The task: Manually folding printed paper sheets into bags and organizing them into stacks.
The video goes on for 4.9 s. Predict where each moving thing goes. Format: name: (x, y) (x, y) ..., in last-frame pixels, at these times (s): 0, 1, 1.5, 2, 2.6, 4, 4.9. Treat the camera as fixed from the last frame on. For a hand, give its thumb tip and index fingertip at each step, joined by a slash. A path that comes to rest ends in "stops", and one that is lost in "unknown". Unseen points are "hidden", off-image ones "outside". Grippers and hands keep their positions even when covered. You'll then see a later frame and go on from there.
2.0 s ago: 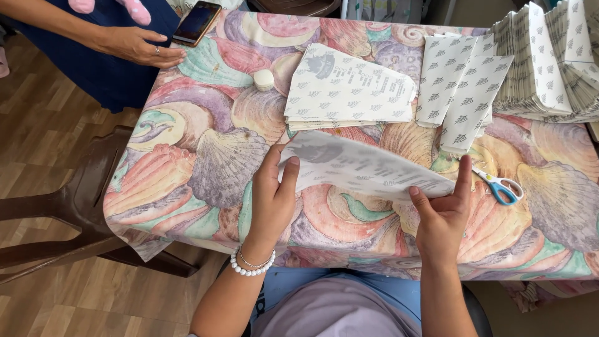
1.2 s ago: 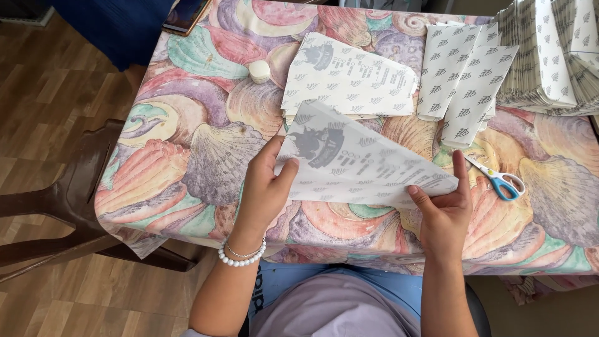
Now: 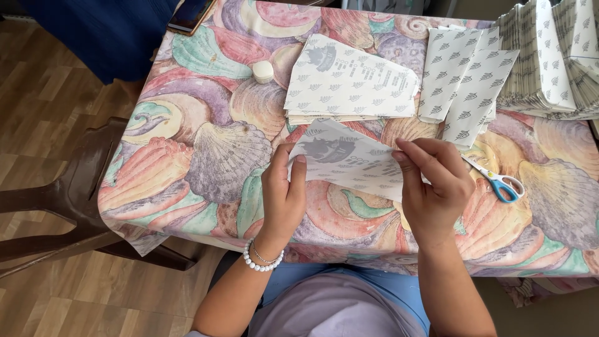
white leaf-printed paper sheets: (356, 164) (355, 207) (355, 206) (352, 209) (352, 208) (360, 208) (358, 208)
left hand: (314, 154)/(312, 148) (312, 157)/(318, 158) (302, 154)/(309, 160) (306, 160)/(308, 165) (306, 162)/(305, 168) (315, 190)/(330, 164) (313, 193)/(337, 164)
right hand: (399, 148)/(399, 142) (354, 158)/(353, 157) (352, 160)/(349, 162) (354, 170)/(348, 169) (353, 167)/(337, 168) (415, 165)/(401, 165) (407, 179)/(398, 174)

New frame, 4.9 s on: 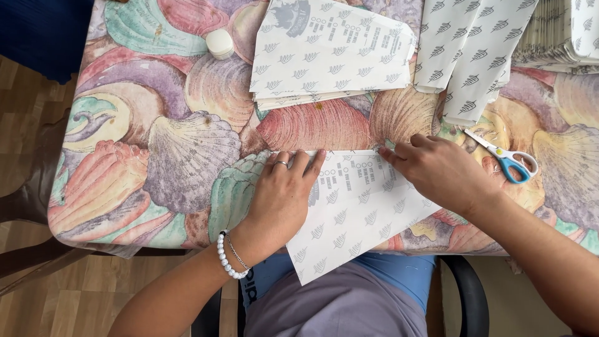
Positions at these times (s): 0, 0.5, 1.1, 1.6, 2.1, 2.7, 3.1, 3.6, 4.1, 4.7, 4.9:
white leaf-printed paper sheets: (348, 202) (348, 203) (350, 204) (351, 203) (350, 205) (351, 204) (353, 203) (353, 203) (356, 203) (357, 204) (376, 195)
left hand: (297, 190)/(322, 154) (296, 188)/(315, 152) (304, 181)/(327, 154) (324, 177)/(344, 150) (334, 176)/(353, 150) (346, 175)/(362, 154) (346, 173)/(371, 151) (350, 171)/(375, 148) (351, 169)/(375, 148) (364, 166)/(359, 146) (372, 159)/(376, 138)
right hand: (404, 165)/(394, 159) (403, 168)/(364, 149) (405, 163)/(390, 158) (409, 161)/(403, 157) (405, 162)/(385, 153) (412, 156)/(418, 161) (416, 161)/(409, 157) (444, 159)/(421, 151) (453, 162)/(416, 149) (484, 182)/(483, 147) (486, 172)/(531, 136)

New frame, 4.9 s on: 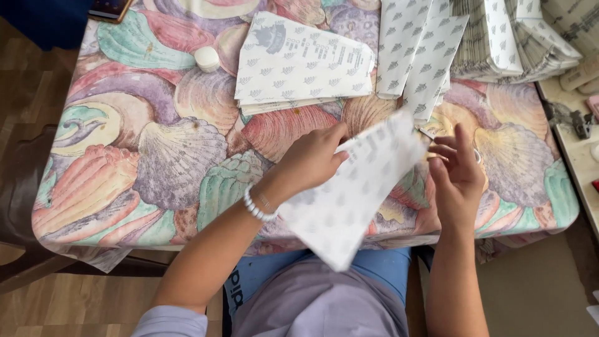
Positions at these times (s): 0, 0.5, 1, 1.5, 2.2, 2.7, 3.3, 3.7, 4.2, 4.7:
white leaf-printed paper sheets: (348, 187) (339, 128) (328, 155) (364, 175) (360, 176) (362, 185) (356, 184) (352, 185) (352, 185) (347, 189)
left hand: (342, 155)/(345, 138) (289, 140)/(298, 124) (269, 196)/(246, 108) (290, 162)/(293, 154) (287, 190)/(292, 184) (292, 209)/(294, 206) (288, 207)/(291, 207) (289, 208)/(289, 210) (288, 211)/(286, 212) (281, 211)/(284, 215)
right hand: (434, 160)/(462, 127) (364, 146)/(400, 75) (381, 166)/(382, 124) (358, 156)/(325, 144) (309, 230)/(305, 214) (328, 221)/(327, 214) (331, 206)/(328, 206) (338, 207)/(337, 207) (316, 208)/(312, 188) (388, 172)/(390, 169)

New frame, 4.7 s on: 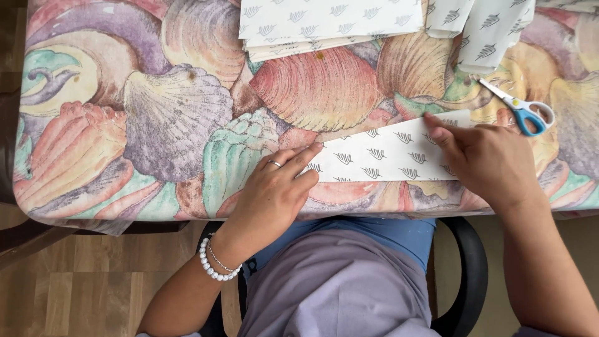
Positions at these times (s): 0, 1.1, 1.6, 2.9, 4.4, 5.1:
white leaf-printed paper sheets: (384, 154) (383, 149) (386, 150) (379, 152) (385, 154) outside
left hand: (304, 182)/(308, 187) (305, 184)/(321, 192) (315, 180)/(323, 184) (342, 176)/(345, 177) (364, 156)/(366, 127) outside
right hand: (437, 133)/(435, 129) (443, 179)/(432, 173) (368, 181)/(359, 132) (418, 177)/(409, 157) (464, 128)/(462, 108) (517, 1)/outside

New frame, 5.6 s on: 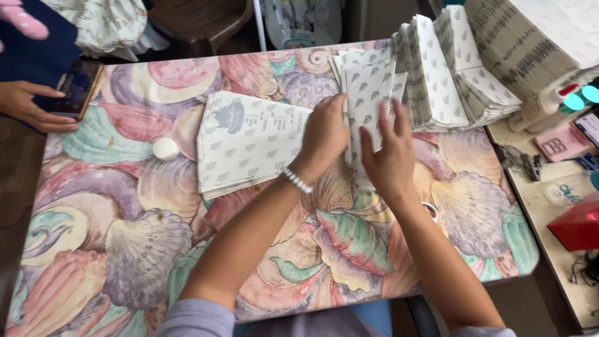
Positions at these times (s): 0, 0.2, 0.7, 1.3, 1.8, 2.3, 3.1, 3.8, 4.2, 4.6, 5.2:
white leaf-printed paper sheets: (371, 98) (346, 114) stops
white leaf-printed paper sheets: (255, 139) (255, 139) (260, 133) (267, 129) (264, 126) (263, 129) (267, 127) (261, 127) (263, 124) (262, 123) (288, 206)
left hand: (333, 117)/(346, 96) (253, 127)/(266, 113) (178, 179)/(176, 169) (208, 184)/(207, 173) (197, 183)/(210, 172) (208, 183)/(196, 166) (219, 185)/(213, 174) (216, 166)/(212, 165) (210, 159)/(210, 149) (197, 165)/(200, 165) (219, 235)/(224, 235)
right hand: (364, 128)/(379, 103) (277, 179)/(265, 153) (260, 172)/(243, 163) (258, 149)/(262, 145) (259, 161)/(252, 162) (249, 168)/(244, 133) (259, 163)/(258, 125) (252, 161)/(250, 160) (243, 165)/(243, 159) (251, 148)/(245, 144) (267, 314)/(246, 281)

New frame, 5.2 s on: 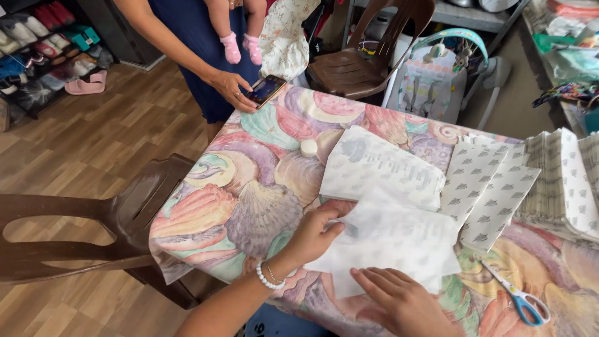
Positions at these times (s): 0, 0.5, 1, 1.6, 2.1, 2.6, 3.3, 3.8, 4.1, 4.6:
white leaf-printed paper sheets: (388, 239) (393, 251) (398, 260) (397, 245) (403, 240) (395, 250) (397, 248) (404, 257) stops
left hand: (345, 224)/(347, 226) (336, 229)/(337, 204) (346, 234)/(350, 230) (346, 221)/(350, 202) (343, 216)/(349, 216) (336, 227)/(341, 217) (334, 229)/(334, 206) (336, 238)/(342, 230) (340, 237)/(345, 233) (340, 242)/(341, 236)
right hand: (357, 313)/(353, 271) (450, 278)/(498, 254) (452, 282)/(501, 262) (451, 280)/(482, 261) (457, 281)/(498, 260) (452, 292)/(502, 262) (447, 288)/(495, 266) (454, 291)/(502, 273) (449, 291)/(499, 270) (447, 290)/(503, 273)

